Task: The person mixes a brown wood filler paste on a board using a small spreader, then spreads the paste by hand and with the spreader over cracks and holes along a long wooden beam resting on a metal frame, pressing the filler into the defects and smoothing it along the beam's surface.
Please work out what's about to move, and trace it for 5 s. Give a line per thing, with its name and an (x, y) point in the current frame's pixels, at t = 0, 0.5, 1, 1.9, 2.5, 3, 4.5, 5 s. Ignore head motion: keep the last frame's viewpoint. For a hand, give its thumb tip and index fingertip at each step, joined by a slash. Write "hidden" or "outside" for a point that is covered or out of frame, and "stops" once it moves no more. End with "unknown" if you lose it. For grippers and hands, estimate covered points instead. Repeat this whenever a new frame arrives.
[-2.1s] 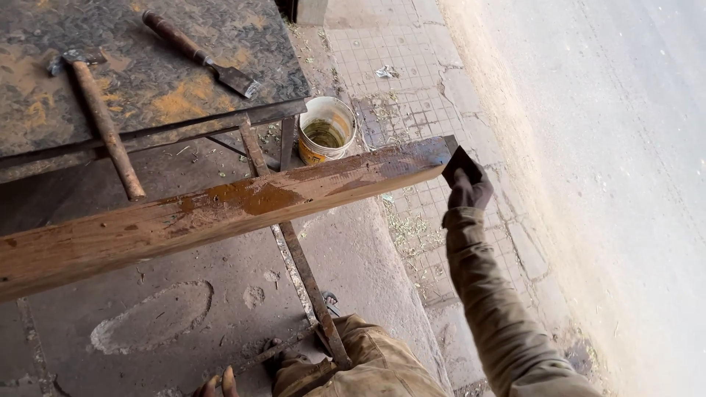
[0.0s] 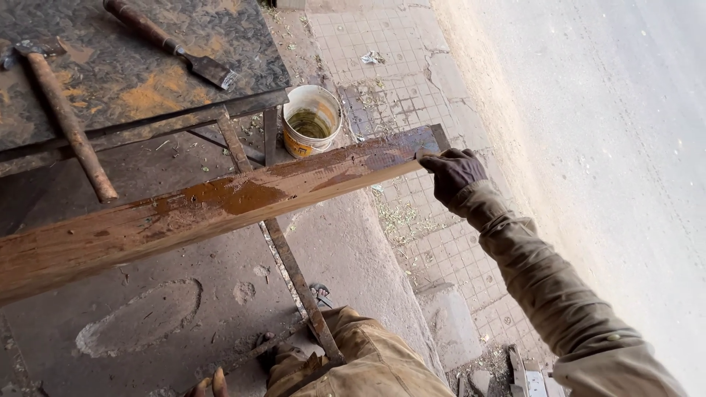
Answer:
small dark flat spreader: (428, 161) (425, 152) (390, 166) (374, 158) (370, 157) (369, 163) (297, 191) (307, 171)
right hand: (446, 168)/(423, 158) (445, 154)/(419, 152) (395, 170)/(381, 161) (381, 162)/(362, 161) (384, 161)/(362, 159) (375, 164)/(359, 165) (316, 197)/(296, 194) (319, 179)/(305, 178)

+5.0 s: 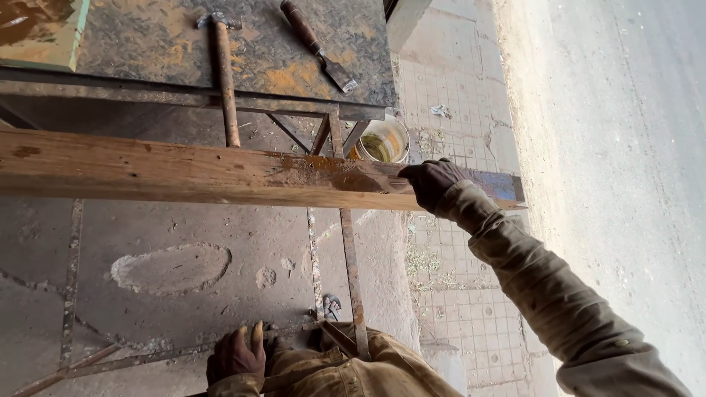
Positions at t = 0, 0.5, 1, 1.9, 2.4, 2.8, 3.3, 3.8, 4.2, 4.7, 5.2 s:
small dark flat spreader: (406, 174) (403, 237) (408, 259) (354, 290) (394, 229) (383, 206) (363, 204) (362, 221) (369, 207) (394, 202) (394, 215)
left hand: (258, 327)/(244, 333) (257, 325)/(241, 332) (253, 328)/(237, 338) (162, 340)/(167, 332) (161, 229)/(137, 188) (188, 195)/(176, 124) (192, 202)/(176, 126) (193, 198)/(172, 121) (190, 198)/(169, 123) stops
right hand: (415, 184)/(400, 180) (410, 240)/(400, 234) (417, 267)/(408, 255) (356, 292)/(359, 279) (390, 232)/(388, 230) (379, 205)/(383, 198) (360, 208)/(376, 197) (360, 230)/(359, 215) (366, 214)/(368, 201) (401, 214)/(397, 197) (387, 213)/(393, 201)

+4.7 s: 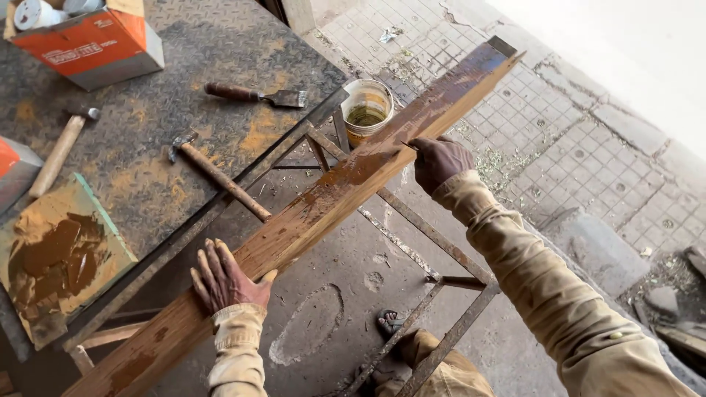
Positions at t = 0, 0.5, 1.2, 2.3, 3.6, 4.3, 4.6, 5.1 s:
small dark flat spreader: (411, 148) (420, 158) (433, 161) (397, 152) (418, 137) (410, 163) (401, 164) (393, 183)
right hand: (424, 152)/(410, 143) (414, 162)/(410, 148) (431, 153)/(433, 133) (401, 162)/(403, 135) (436, 131)/(423, 141) (409, 170)/(408, 159) (399, 172)/(402, 156) (388, 182)/(392, 163)

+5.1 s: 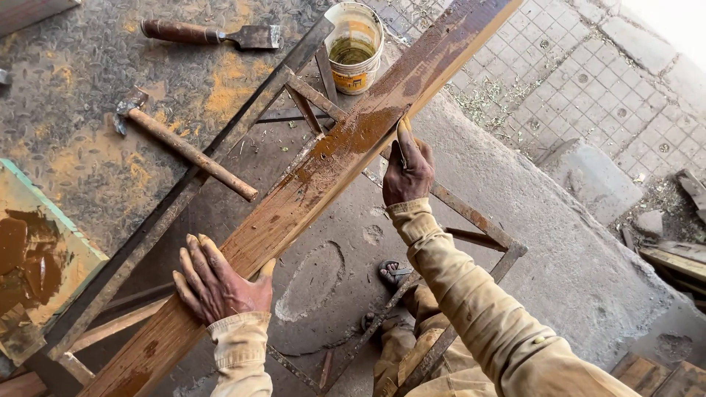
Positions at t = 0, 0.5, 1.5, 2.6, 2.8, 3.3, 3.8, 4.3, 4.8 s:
small dark flat spreader: (402, 148) (419, 139) (471, 101) (454, 97) (449, 124) (391, 207) (298, 255) (76, 311) (59, 228)
left hand: (274, 265)/(202, 236) (273, 265)/(199, 236) (272, 264)/(200, 238) (277, 267)/(204, 240) (277, 267)/(204, 240) (268, 267)/(189, 249) (263, 293)/(182, 286) outside outside
right hand: (394, 146)/(399, 122) (423, 149)/(417, 136) (480, 98)/(483, 90) (464, 103)/(460, 92) (458, 134)/(459, 120) (410, 207)/(405, 204) (306, 259)/(313, 252) (71, 316)/(65, 301) (54, 239)/(61, 228)

